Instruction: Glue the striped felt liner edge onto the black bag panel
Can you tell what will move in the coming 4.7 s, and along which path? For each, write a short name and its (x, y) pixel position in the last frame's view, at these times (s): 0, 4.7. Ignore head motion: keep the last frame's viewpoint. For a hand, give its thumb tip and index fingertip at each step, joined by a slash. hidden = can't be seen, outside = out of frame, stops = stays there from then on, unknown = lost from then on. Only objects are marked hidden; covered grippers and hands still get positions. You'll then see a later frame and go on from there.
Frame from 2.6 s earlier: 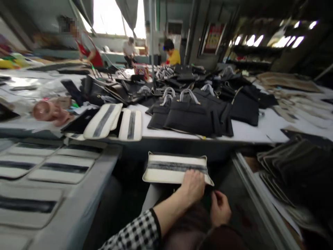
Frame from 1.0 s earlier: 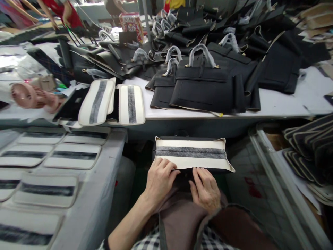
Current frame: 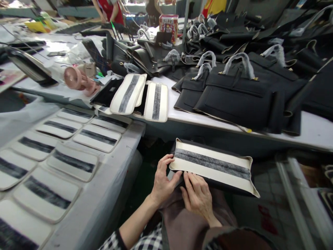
black bag with striped white felt liner: (213, 167) (214, 173)
left hand: (179, 172)/(175, 161) (259, 192)/(260, 197)

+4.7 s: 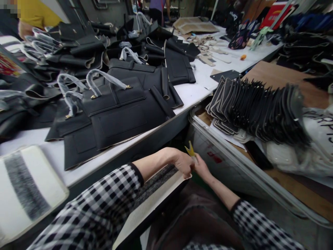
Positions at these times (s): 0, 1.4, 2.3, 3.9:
black bag with striped white felt liner: (153, 201) (156, 195) (153, 193) (160, 198)
yellow notched scraper tool: hidden (197, 183) (192, 183) (189, 203)
left hand: (187, 179)/(193, 174) (186, 175)/(195, 166) (183, 173)/(191, 173) (189, 180)/(184, 167)

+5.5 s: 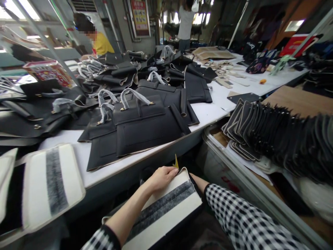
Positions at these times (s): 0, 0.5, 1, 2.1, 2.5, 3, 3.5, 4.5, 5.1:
black bag with striped white felt liner: (164, 212) (162, 207) (165, 209) (166, 207) (165, 208) (162, 215) (164, 210) (151, 218) (147, 219)
yellow notched scraper tool: hidden hidden (198, 167) (192, 166) (192, 170) (193, 178) (194, 173) (131, 198) (109, 212)
left hand: (179, 170)/(180, 178) (180, 169)/(179, 179) (181, 171)/(181, 176) (182, 171)/(175, 177) (183, 171)/(177, 177) (184, 172)/(179, 179) (180, 172)/(181, 171) (119, 213)/(127, 217) unknown

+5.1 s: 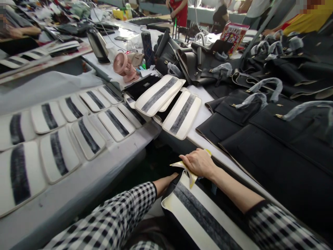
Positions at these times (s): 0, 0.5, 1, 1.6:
yellow notched scraper tool: (189, 172) (191, 172) (193, 175) (197, 180)
right hand: (180, 157)/(189, 164) (178, 160)/(188, 164) (179, 161)/(189, 166) (182, 165)/(191, 171)

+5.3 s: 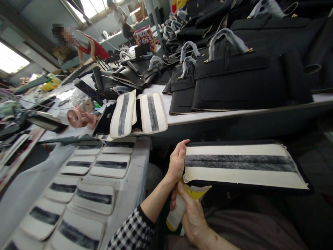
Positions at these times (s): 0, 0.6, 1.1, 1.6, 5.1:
yellow notched scraper tool: (185, 201) (185, 200) (185, 199) (188, 200) (187, 192)
left hand: (183, 145)/(190, 142) (189, 143)/(194, 142) (187, 143)/(193, 142) (187, 143)/(193, 142) (184, 143)/(192, 161)

